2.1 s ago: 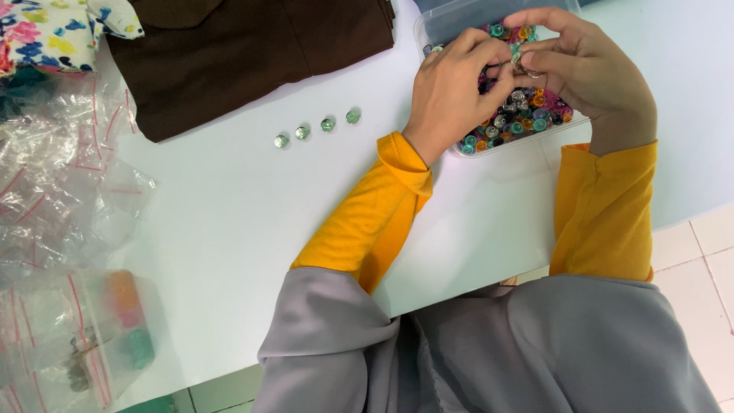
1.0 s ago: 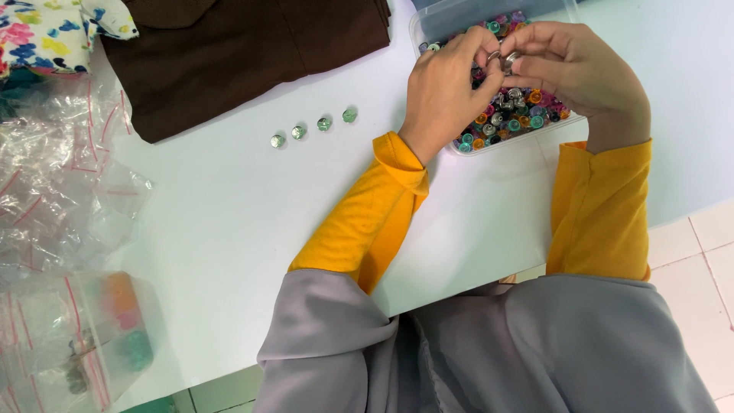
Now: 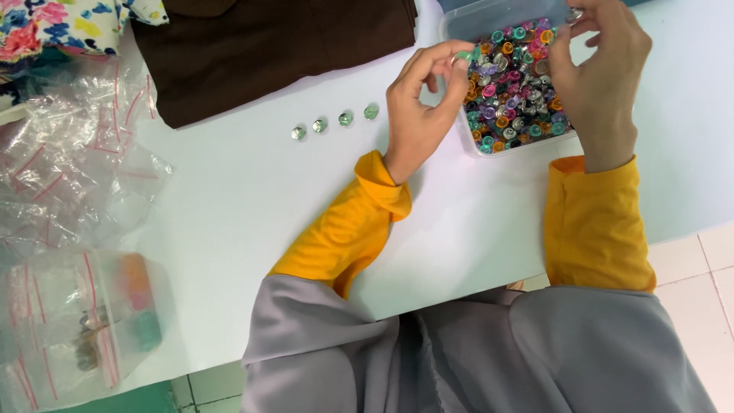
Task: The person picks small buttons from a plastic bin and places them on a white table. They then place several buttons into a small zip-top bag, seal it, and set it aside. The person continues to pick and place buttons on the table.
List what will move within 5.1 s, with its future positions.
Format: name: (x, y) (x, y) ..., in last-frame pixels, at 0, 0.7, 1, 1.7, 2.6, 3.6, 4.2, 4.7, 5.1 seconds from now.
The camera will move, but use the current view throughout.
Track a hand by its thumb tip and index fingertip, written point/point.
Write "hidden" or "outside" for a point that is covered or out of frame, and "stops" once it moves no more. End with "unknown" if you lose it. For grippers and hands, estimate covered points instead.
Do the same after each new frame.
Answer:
pale green button: (462, 57) (378, 123) (353, 142) (357, 140) (363, 133) stops
pale green button: (575, 15) (375, 159) (379, 140) (375, 132) (387, 123) stops
left hand: (460, 63)/(469, 51) (354, 153)/(353, 144) (355, 146)/(350, 138) (355, 148)/(351, 140) (530, 126)/(555, 62) (515, 54)/(528, 48) (504, 61)/(537, 38) (520, 49)/(538, 47) (532, 50)/(538, 64)
right hand: (566, 29)/(568, 5) (380, 160)/(375, 154) (380, 138)/(373, 130) (377, 135)/(378, 125) (553, 71)/(529, 67) (562, 41)/(542, 27) (565, 59)/(546, 23) (562, 49)/(543, 43) (562, 55)/(553, 55)

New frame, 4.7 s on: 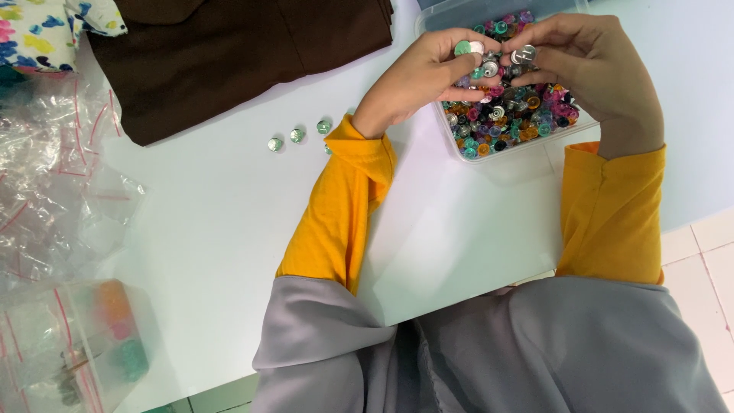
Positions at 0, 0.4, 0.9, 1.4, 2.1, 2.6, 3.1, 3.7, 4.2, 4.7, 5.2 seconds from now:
pale green button: hidden hidden hidden hidden hidden (483, 37) (512, 41) (343, 139) (321, 149) (301, 159) (298, 150)
pale green button: (463, 49) (472, 52) (492, 52) (512, 52) (520, 51) (520, 52) (524, 48) (559, 48) (354, 181) (303, 148) (309, 145)
left hand: (484, 52)/(503, 49) (495, 55)/(503, 68) (502, 63)/(503, 69) (498, 55)/(500, 71) (488, 63)/(498, 16) (478, 44)/(504, 24) (498, 42)/(531, 34) (329, 146)/(335, 139) (273, 169)/(276, 160) (282, 169)/(280, 167) (276, 166)/(274, 160)
right hand: (528, 50)/(508, 45) (529, 57)/(520, 57) (514, 91)/(504, 73) (517, 46)/(517, 41) (522, 49)/(520, 41) (522, 52)/(521, 42) (521, 47)/(521, 40) (567, 54)/(562, 53) (347, 185)/(342, 187) (289, 152)/(289, 152) (293, 151)/(293, 149)

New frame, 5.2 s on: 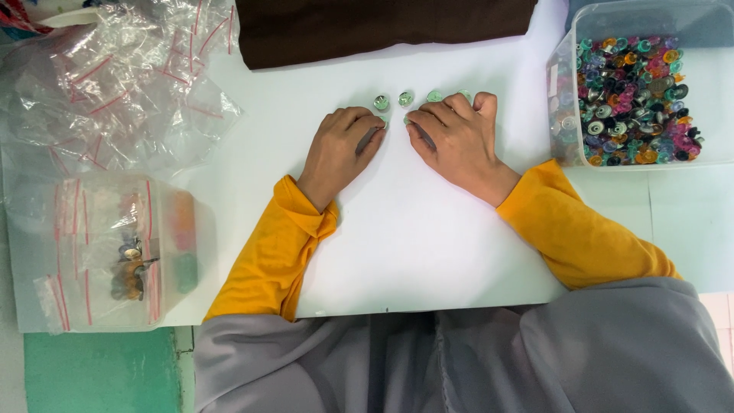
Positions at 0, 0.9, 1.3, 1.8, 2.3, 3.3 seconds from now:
left hand: (381, 131)/(382, 125) (394, 107)/(395, 94) (627, 144)/(645, 107) (569, 91)/(598, 73) (641, 39)/(649, 44) (635, 44)/(656, 34)
right hand: (411, 121)/(412, 119) (545, 128)/(549, 122) (616, 138)/(625, 77) (640, 89)/(641, 68) (713, 50)/(697, 32) (720, 80)/(714, 19)

